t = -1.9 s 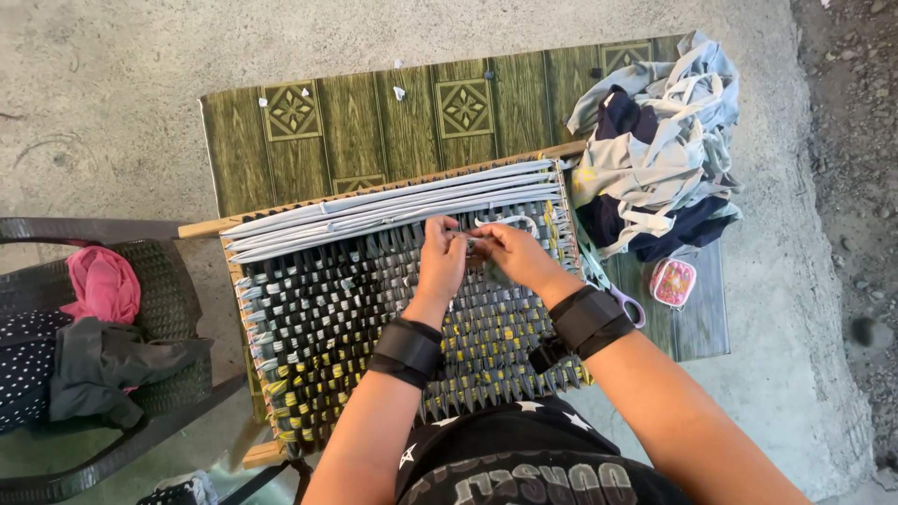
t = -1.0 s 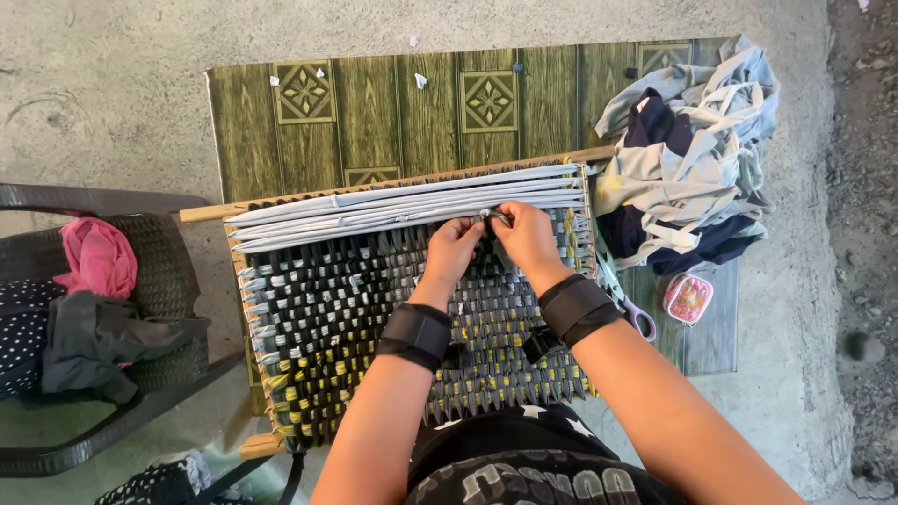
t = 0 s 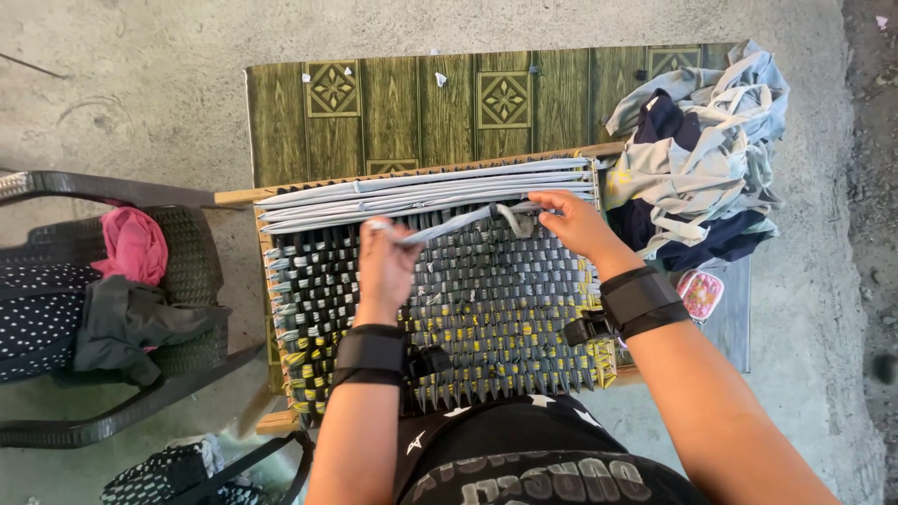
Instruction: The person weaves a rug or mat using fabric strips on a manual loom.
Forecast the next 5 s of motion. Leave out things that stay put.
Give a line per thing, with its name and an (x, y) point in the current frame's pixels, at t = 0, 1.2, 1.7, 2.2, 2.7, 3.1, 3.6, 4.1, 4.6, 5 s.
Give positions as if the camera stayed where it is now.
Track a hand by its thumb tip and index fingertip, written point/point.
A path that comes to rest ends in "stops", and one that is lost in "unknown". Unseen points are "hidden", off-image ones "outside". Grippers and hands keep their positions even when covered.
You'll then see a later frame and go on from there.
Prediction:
light gray fabric weaving strip: (456, 223) (380, 267) (427, 257) (518, 240) (527, 230) (509, 204) (501, 217) (496, 217) (397, 252) (395, 255)
left hand: (388, 225)/(386, 222) (234, 291)/(266, 288) (383, 263)/(393, 254) (505, 263)/(496, 249) (489, 221)/(479, 219) (485, 227)/(471, 221) (484, 231)/(487, 223) (485, 225)/(477, 228) (262, 266)/(263, 281) (266, 275)/(268, 282)
right hand: (541, 216)/(528, 198) (527, 233)/(506, 208) (459, 249)/(445, 215) (553, 231)/(541, 223) (546, 200)/(552, 189) (506, 206)/(509, 205) (502, 217)/(502, 207) (497, 228)/(495, 225) (531, 221)/(521, 216) (534, 243)/(511, 218)

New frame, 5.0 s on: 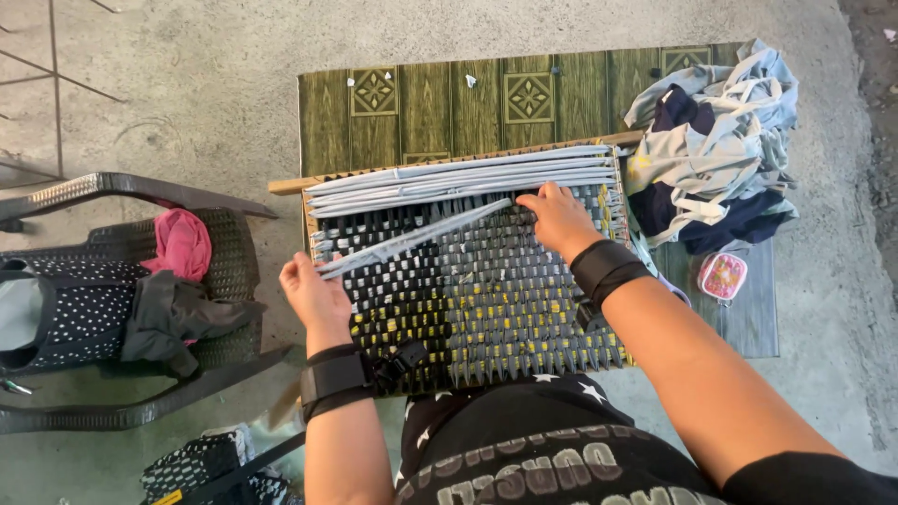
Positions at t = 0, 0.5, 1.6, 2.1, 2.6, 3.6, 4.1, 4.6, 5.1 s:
light gray fabric weaving strip: (414, 237) (459, 240) (451, 249) (455, 245) (458, 241) (519, 215) (500, 201) (510, 214) (502, 216)
left hand: (297, 254)/(298, 261) (408, 290)/(409, 296) (406, 284)/(402, 302) (404, 280)/(402, 301) (408, 279)/(402, 298) (502, 222)/(507, 215) (497, 211)/(489, 211) (490, 223)/(497, 195) (481, 211)/(475, 208)
right hand: (543, 224)/(521, 202) (527, 229)/(519, 197) (532, 236)/(499, 207) (539, 225)/(519, 201) (547, 221)/(538, 196) (515, 226)/(511, 208) (501, 200)/(503, 198) (500, 206)/(493, 208) (506, 194)/(509, 203)

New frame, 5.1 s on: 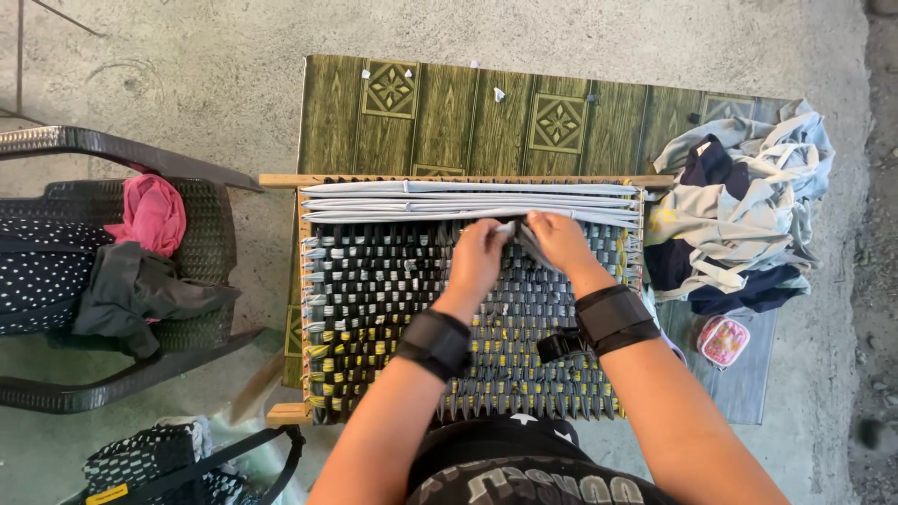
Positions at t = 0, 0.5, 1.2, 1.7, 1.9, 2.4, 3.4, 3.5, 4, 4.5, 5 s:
light gray fabric weaving strip: (522, 238) (428, 261) (460, 246) (451, 234) (457, 247) (452, 246) (508, 273) (509, 266) (519, 235) (514, 226) (517, 248)
left hand: (504, 233)/(497, 228) (363, 247)/(363, 239) (441, 252)/(432, 249) (411, 229)/(419, 232) (428, 260)/(416, 268) (407, 264)/(400, 259) (474, 281)/(478, 275) (488, 273)/(492, 269) (505, 231)/(505, 230) (498, 244)/(502, 227) (485, 221)/(479, 219)
right hand: (529, 215)/(528, 222) (525, 220)/(526, 222) (530, 227)/(531, 224) (540, 214)/(543, 211) (538, 222)/(536, 216) (578, 221)/(562, 215) (532, 273)/(537, 273) (523, 277)/(524, 263) (532, 237)/(532, 234) (517, 225)/(519, 223) (519, 233)/(510, 223)

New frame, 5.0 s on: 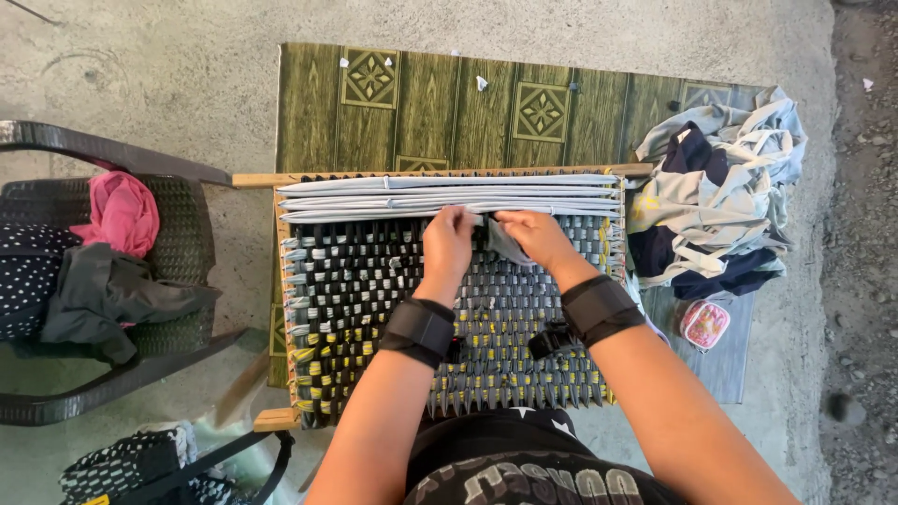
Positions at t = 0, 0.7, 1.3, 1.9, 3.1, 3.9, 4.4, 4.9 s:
light gray fabric weaving strip: (502, 241) (385, 232) (431, 241) (462, 260) (433, 228) (476, 249) (483, 249) (480, 215)
left hand: (471, 215)/(465, 212) (301, 237)/(297, 240) (405, 264)/(399, 259) (436, 325)/(440, 319) (384, 253)/(386, 251) (454, 251)/(453, 250) (471, 236)/(478, 217) (472, 220)/(464, 219)
right hand: (505, 226)/(496, 217) (475, 214)/(488, 215) (506, 217)/(506, 214) (509, 217)/(509, 217) (544, 213)/(534, 204) (481, 259)/(480, 262) (485, 240)/(477, 222) (476, 216)/(479, 212)

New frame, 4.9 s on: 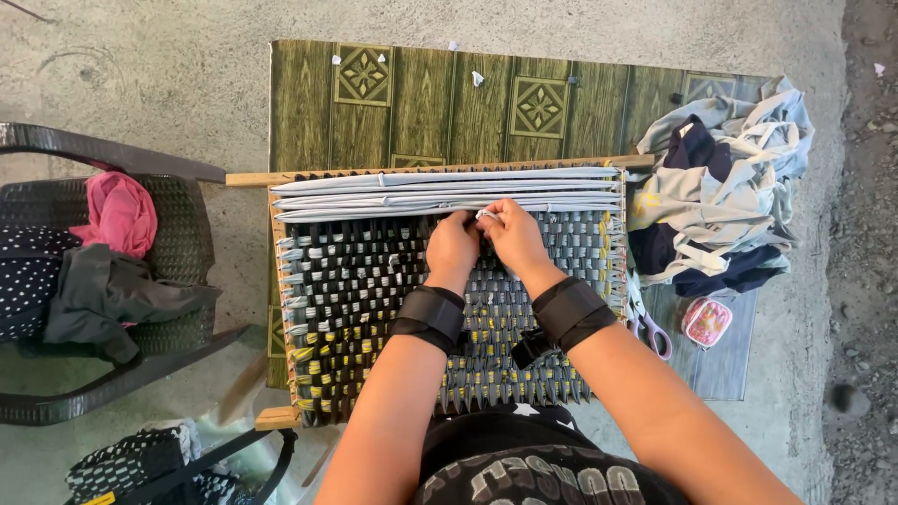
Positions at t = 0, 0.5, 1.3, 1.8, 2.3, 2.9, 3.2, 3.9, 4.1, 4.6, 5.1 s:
light gray fabric weaving strip: (487, 216) (503, 247) (361, 246) (361, 241) (424, 231) (522, 236) (466, 217) (472, 238) (436, 219) (357, 238) (445, 244)
left hand: (478, 222)/(470, 220) (476, 238)/(476, 219) (236, 253)/(240, 256) (243, 260)/(247, 258) (417, 233)/(416, 230) (463, 231)/(462, 224) (463, 226)/(456, 224) (453, 227)/(449, 220) (429, 225)/(432, 220) (260, 239)/(267, 239) (434, 238)/(433, 233)
right hand: (482, 217)/(485, 213) (486, 215)/(482, 223) (494, 211)/(489, 212) (491, 242)/(478, 219) (415, 247)/(409, 205) (567, 205)/(575, 186) (466, 223)/(470, 216) (464, 229)/(464, 237) (462, 217)/(462, 208) (481, 232)/(473, 221) (461, 233)/(454, 232)

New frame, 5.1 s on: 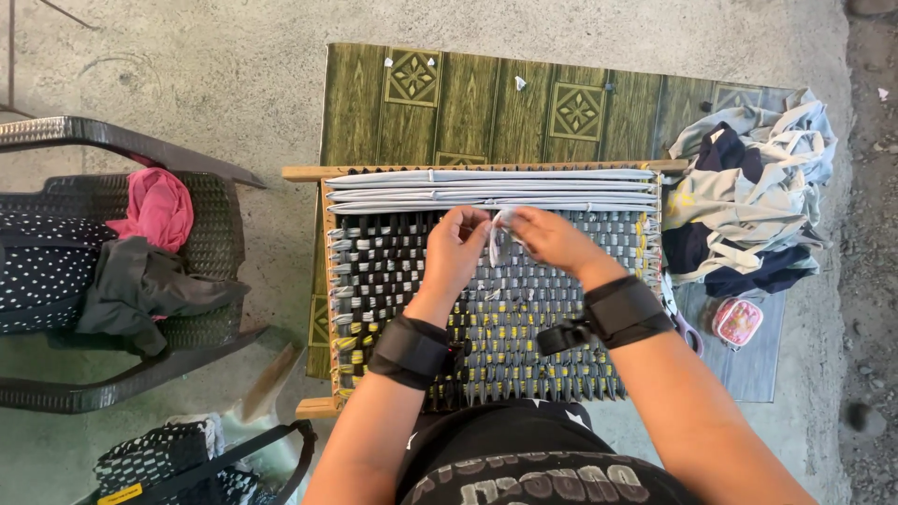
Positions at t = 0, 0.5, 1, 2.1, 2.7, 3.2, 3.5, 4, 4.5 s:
light gray fabric weaving strip: (497, 231) (562, 213) (500, 220) (504, 237) (422, 238) (455, 223) (444, 225) (464, 258) (485, 250)
left hand: (488, 224)/(487, 219) (496, 224)/(491, 218) (488, 220)/(483, 213) (480, 217)/(479, 213) (327, 213)/(320, 218) (425, 228)/(423, 231) (411, 235)/(408, 231) (474, 260)/(473, 248) (464, 258)/(461, 251)
right hand: (512, 221)/(502, 221) (631, 164)/(623, 162) (502, 207)/(504, 205) (503, 217)/(494, 213) (517, 207)/(509, 202) (504, 223)/(508, 222) (523, 209)/(516, 200) (471, 235)/(461, 213) (508, 231)/(512, 223)

